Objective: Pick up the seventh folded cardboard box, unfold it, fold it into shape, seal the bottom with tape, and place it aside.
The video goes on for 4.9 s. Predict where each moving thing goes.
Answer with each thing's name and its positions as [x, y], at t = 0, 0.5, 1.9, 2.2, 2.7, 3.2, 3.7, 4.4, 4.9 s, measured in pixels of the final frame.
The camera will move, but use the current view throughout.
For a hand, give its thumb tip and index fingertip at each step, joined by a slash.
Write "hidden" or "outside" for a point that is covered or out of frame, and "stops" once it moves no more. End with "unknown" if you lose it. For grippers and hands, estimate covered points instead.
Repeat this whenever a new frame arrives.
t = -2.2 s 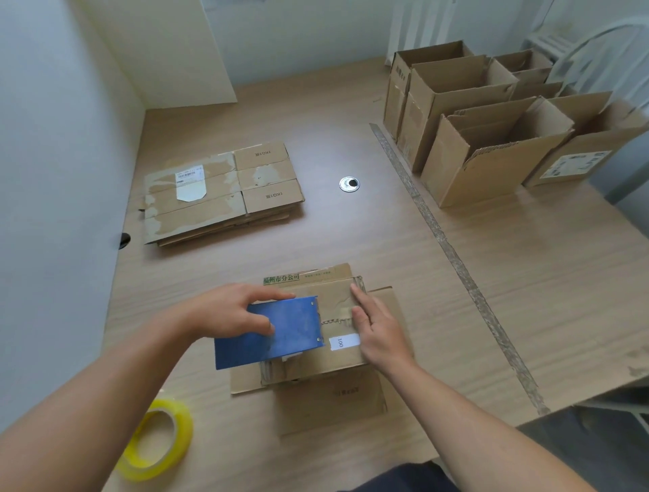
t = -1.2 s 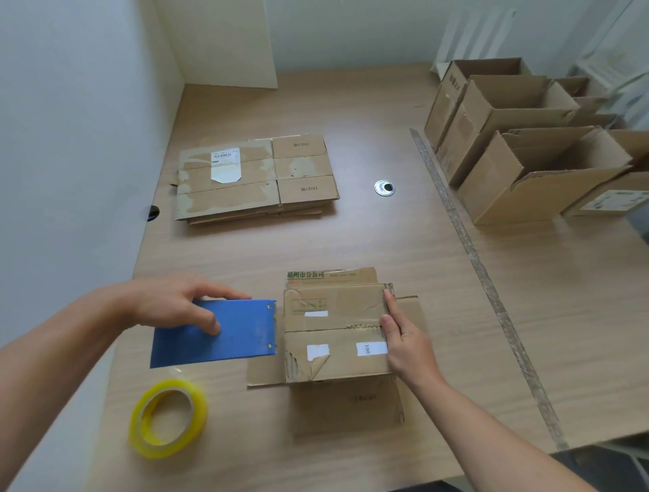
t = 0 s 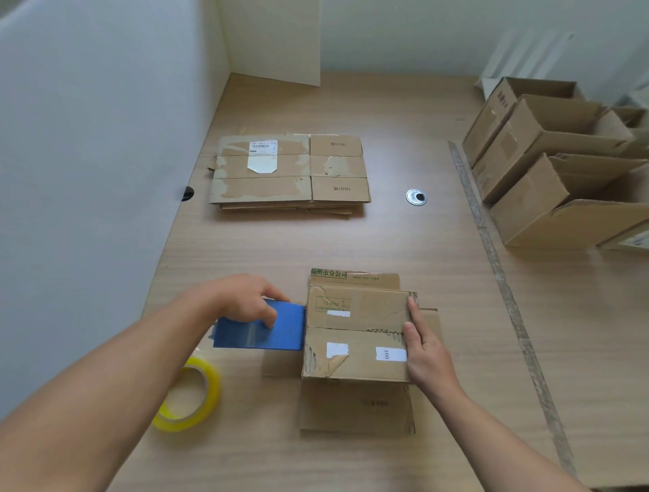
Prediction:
small cardboard box with green print: [358, 339] [358, 337] [374, 318] [368, 301] stops
blue tape dispenser: [260, 327] [270, 340] [256, 319] [264, 323] [266, 318] [291, 318] [311, 327] [339, 349] [306, 360]
left hand: [271, 321]/[292, 306] [274, 327]/[286, 299] [251, 311]/[252, 269] [259, 317]/[264, 275] [263, 316]/[266, 273] [283, 340]/[304, 300] [299, 347]/[328, 312] [324, 359]/[357, 313] [309, 357]/[344, 325]
right hand: [406, 322]/[408, 296] [389, 323]/[392, 297] [319, 348]/[328, 304] [349, 353]/[340, 316] [389, 346]/[352, 315] [356, 314]/[353, 274] [366, 300]/[355, 306] [388, 314]/[396, 323] [439, 333]/[442, 343]

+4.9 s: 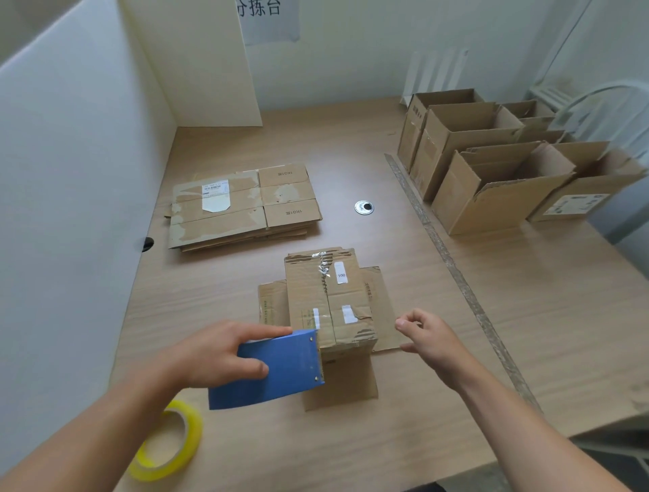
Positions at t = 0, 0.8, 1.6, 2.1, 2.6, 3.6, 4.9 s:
small cardboard box with green print: [328, 304] [328, 304] [328, 304] [321, 299] [317, 300] [303, 295] [313, 305]
blue tape dispenser: [267, 369] [240, 362] [242, 356] [244, 355] [244, 357] [240, 363] [239, 371]
left hand: [269, 366]/[299, 330] [247, 355]/[271, 331] [251, 347]/[274, 329] [250, 347]/[274, 327] [249, 351]/[275, 327] [249, 348]/[265, 331] [239, 355]/[249, 330]
right hand: [395, 323]/[398, 331] [391, 324]/[395, 333] [374, 323]/[376, 342] [366, 327]/[372, 325] [313, 339]/[302, 309] [312, 337]/[302, 309] [294, 343]/[291, 300]

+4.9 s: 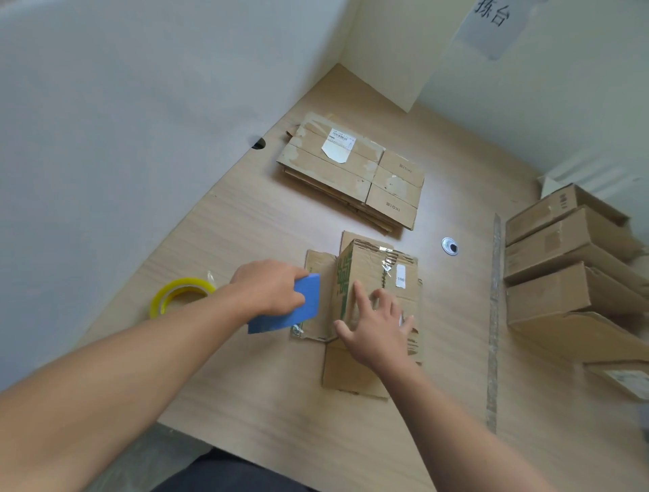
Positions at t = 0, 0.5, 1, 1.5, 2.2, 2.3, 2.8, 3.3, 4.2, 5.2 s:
small cardboard box with green print: [377, 299] [385, 314] [399, 338] [405, 341] [416, 331] [404, 324] [406, 335] stops
blue tape dispenser: [285, 305] [297, 299] [328, 301] [319, 314] [330, 324] [334, 326] [368, 338] [377, 356] [337, 385] [330, 378]
left hand: [296, 294]/[311, 279] [304, 289]/[320, 258] [326, 291]/[344, 258] [317, 305]/[331, 267] [328, 316]/[342, 276] [330, 319]/[348, 280] [355, 358]/[384, 319] [359, 377]/[399, 344] [347, 377]/[367, 353] [344, 372]/[363, 354]
right hand: [337, 317]/[357, 280] [372, 353]/[370, 313] [422, 391]/[392, 357] [369, 361]/[372, 324] [384, 372]/[378, 327] [401, 372]/[374, 333] [402, 348]/[406, 314] [407, 336]/[398, 337] [434, 353]/[445, 372] [408, 360]/[417, 374]

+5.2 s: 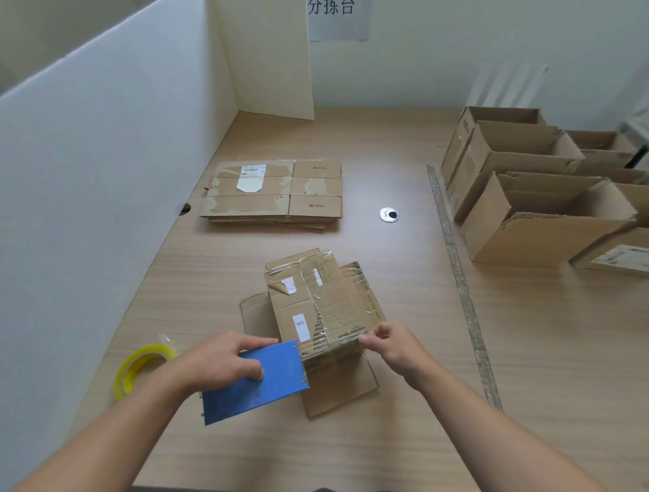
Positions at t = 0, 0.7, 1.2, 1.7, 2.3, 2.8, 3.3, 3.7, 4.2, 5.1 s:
small cardboard box with green print: [317, 314] [305, 305] [299, 302] [299, 301] [311, 297] [296, 312] [303, 324] [334, 346] [330, 354] [327, 360]
blue tape dispenser: [256, 382] [252, 383] [214, 389] [247, 373] [264, 323] [211, 313] [210, 320] stops
left hand: [262, 371]/[287, 348] [257, 376]/[278, 339] [218, 382]/[240, 346] [254, 355]/[266, 334] [263, 327]/[265, 308] [221, 325]/[215, 290] [311, 357]/[263, 317] [294, 343]/[289, 317] [298, 344]/[263, 314] [297, 343]/[267, 311]
right hand: [356, 336]/[370, 346] [318, 347]/[305, 313] [314, 343]/[304, 313] [312, 341]/[303, 310] [309, 335]/[310, 305] [311, 315]/[314, 288] [339, 293]/[345, 273] [361, 311]/[368, 307] [357, 314]/[365, 291] [362, 300]/[359, 325]

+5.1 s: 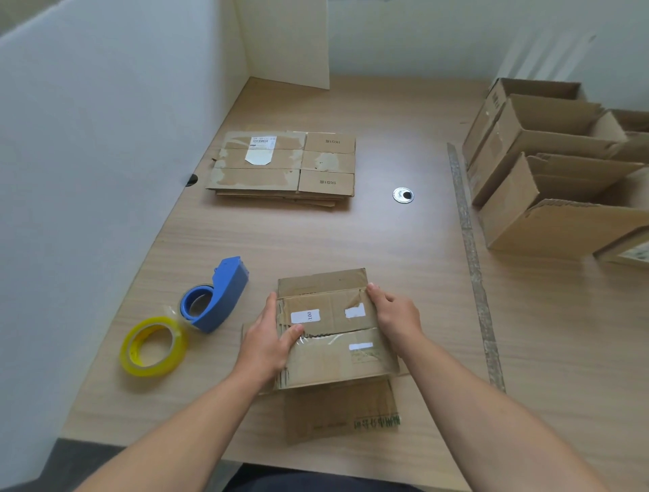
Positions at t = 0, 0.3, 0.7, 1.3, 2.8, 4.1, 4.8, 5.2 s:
small cardboard box with green print: [331, 343] [331, 336] [330, 338] [322, 338] [327, 321] [333, 324] [331, 321] [331, 319]
left hand: [300, 323]/[271, 289] [303, 318]/[262, 290] [305, 326]/[267, 296] [285, 352]/[267, 323] [261, 329]/[265, 320] [282, 340]/[292, 322] [268, 324]/[256, 296] [271, 316]/[258, 274]
right hand: [370, 283]/[366, 309] [342, 314]/[388, 284] [349, 320]/[382, 292] [374, 353]/[380, 322] [409, 300]/[387, 300] [325, 340]/[315, 308] [319, 324]/[313, 299] [394, 296]/[418, 264]

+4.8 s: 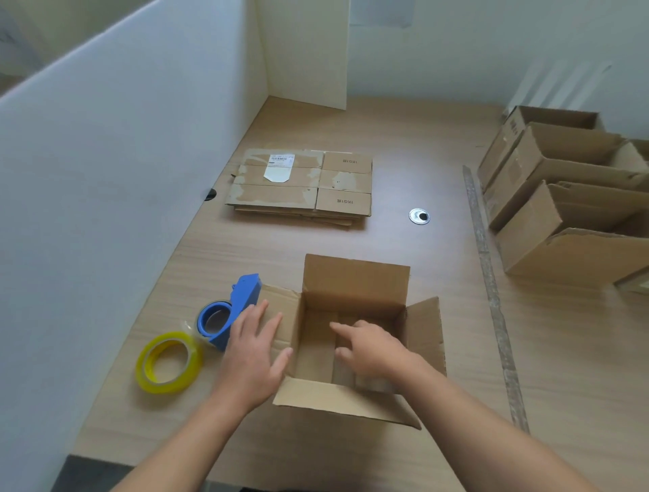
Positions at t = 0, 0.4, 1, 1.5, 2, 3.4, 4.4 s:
small cardboard box with green print: [351, 345] [353, 343] [355, 343] [352, 342] [351, 343] [406, 386] outside
left hand: [288, 346]/[276, 316] [292, 338]/[280, 295] [317, 416]/[315, 333] [311, 377]/[307, 341] [302, 381]/[281, 317] [349, 383]/[337, 346] outside
right hand: [338, 347]/[331, 320] [417, 323]/[441, 291] [411, 258]/[398, 261] [419, 273]/[396, 301] [443, 285]/[419, 284] [440, 437]/[482, 372] outside

